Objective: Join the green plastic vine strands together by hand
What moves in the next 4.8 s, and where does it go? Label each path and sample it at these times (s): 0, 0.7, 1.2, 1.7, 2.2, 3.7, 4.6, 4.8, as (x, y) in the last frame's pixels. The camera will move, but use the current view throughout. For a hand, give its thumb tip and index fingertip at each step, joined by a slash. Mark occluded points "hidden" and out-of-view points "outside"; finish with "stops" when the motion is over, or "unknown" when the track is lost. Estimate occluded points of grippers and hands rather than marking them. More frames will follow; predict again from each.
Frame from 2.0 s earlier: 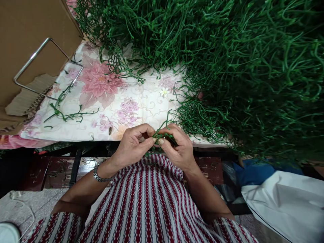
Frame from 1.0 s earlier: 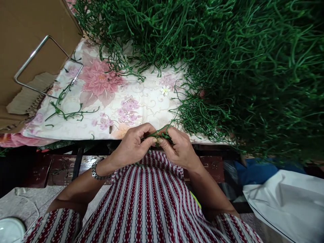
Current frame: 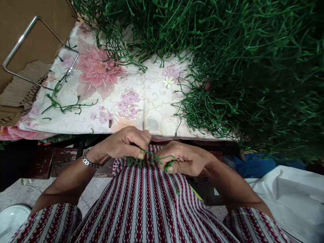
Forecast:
green plastic vine strand: (151, 157) (156, 131) (157, 141) (155, 152) (152, 129) (154, 131) (155, 151) (155, 154)
left hand: (152, 157)/(139, 161) (158, 129)/(162, 125) (159, 144)/(144, 153) (152, 154)/(146, 163) (153, 122)/(159, 125) (155, 134)/(153, 137) (156, 155)/(140, 153) (155, 159)/(141, 156)
right hand: (168, 164)/(170, 166) (156, 134)/(156, 130) (160, 145)/(161, 150) (161, 155)/(161, 157) (167, 128)/(164, 128) (158, 135)/(158, 134) (158, 157)/(162, 158) (158, 160)/(162, 160)

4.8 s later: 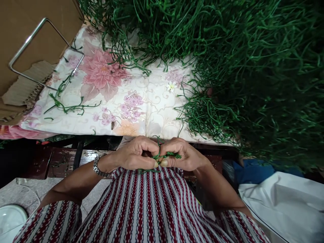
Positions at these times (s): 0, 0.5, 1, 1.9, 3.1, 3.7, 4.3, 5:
green plastic vine strand: (157, 159) (151, 134) (154, 136) (156, 139) (158, 142) (152, 141) (155, 136) (147, 125)
left hand: (157, 164)/(144, 160) (157, 135)/(157, 134) (158, 137)/(159, 138) (158, 142)/(152, 145) (163, 145)/(153, 157) (156, 130)/(155, 140) (158, 125)/(156, 135) (152, 108)/(151, 121)
right hand: (161, 165)/(164, 165) (157, 141)/(156, 134) (160, 139)/(158, 137) (161, 141)/(159, 141) (162, 151)/(166, 155) (173, 130)/(168, 132) (156, 139)/(159, 140) (197, 128)/(191, 130)

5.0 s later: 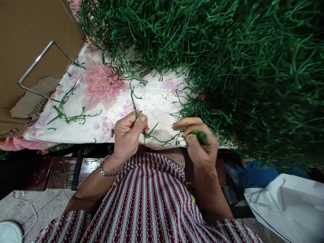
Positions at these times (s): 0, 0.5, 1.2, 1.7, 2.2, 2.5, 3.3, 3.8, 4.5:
green plastic vine strand: (144, 132) (75, 131) (40, 107) (72, 120) stops
tangled bunch of green plastic vine strands: (125, 71) (125, 71) (125, 71) (125, 71) (126, 76) (123, 88) (130, 142) (150, 126) (156, 127)
left hand: (149, 116)/(149, 128) (63, 114)/(75, 129) (48, 104)/(39, 112) (63, 122)/(63, 106) (104, 71)/(109, 79) (125, 66)/(123, 71) (126, 134)/(133, 136) (138, 145)/(151, 141) (152, 136)/(165, 128)
right hand: (191, 133)/(186, 135) (208, 112)/(218, 98) (218, 122)/(223, 97) (143, 66)/(141, 63) (125, 70)/(128, 76) (129, 78)/(127, 84) (143, 57)/(145, 63) (151, 117)/(148, 114) (164, 128)/(165, 129)

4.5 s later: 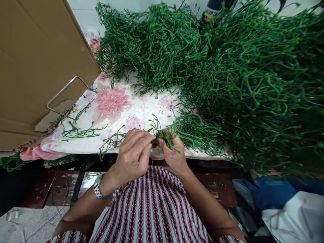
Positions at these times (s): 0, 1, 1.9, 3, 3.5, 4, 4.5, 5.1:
tangled bunch of green plastic vine strands: (152, 138) (140, 139) (154, 151) (148, 156) (143, 156) (143, 158) (149, 154) (155, 159)
left hand: (146, 144)/(156, 137) (148, 144)/(152, 142) (155, 154)/(165, 150) (160, 157)/(162, 160) (158, 160)/(157, 163) (159, 180)/(150, 187) (159, 155)/(161, 153) (158, 154)/(160, 151)

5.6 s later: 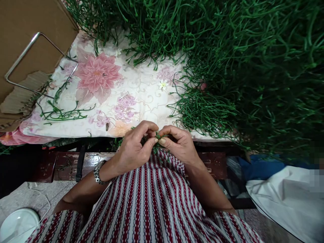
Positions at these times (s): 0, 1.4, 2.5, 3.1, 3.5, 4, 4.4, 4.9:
tangled bunch of green plastic vine strands: (154, 142) (140, 148) (139, 164) (138, 132) (146, 124) (151, 121) (152, 125) (151, 127)
left hand: (154, 138)/(157, 132) (147, 153)/(151, 161) (151, 167)/(149, 180) (151, 106)/(153, 110) (166, 99)/(173, 97) (150, 118)/(153, 119) (150, 124)/(152, 125) (148, 127)/(152, 128)
right hand: (158, 140)/(158, 138) (161, 159)/(166, 163) (191, 155)/(186, 160) (219, 94)/(221, 80) (163, 114)/(163, 114) (160, 123)/(158, 113) (159, 128)/(156, 120) (157, 137)/(150, 114)

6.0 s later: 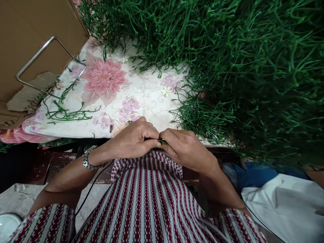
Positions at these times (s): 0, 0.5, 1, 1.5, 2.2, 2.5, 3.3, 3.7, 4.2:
tangled bunch of green plastic vine strands: (157, 142) (155, 157) (144, 142) (151, 140) (150, 141) (150, 147) (146, 133) (148, 131) (153, 127)
left hand: (159, 140)/(147, 149) (163, 159)/(144, 167) (156, 126)/(160, 131) (159, 127)/(165, 127) (154, 121)/(154, 129) (156, 122)/(152, 134) (150, 115)/(151, 125) (152, 112)/(156, 118) (148, 127)/(154, 125)
right hand: (161, 142)/(164, 145) (158, 160)/(158, 161) (168, 129)/(162, 127) (155, 135)/(154, 132) (158, 133)/(157, 139) (154, 142)/(153, 146) (203, 118)/(195, 124) (158, 130)/(155, 123) (156, 127)/(158, 127)

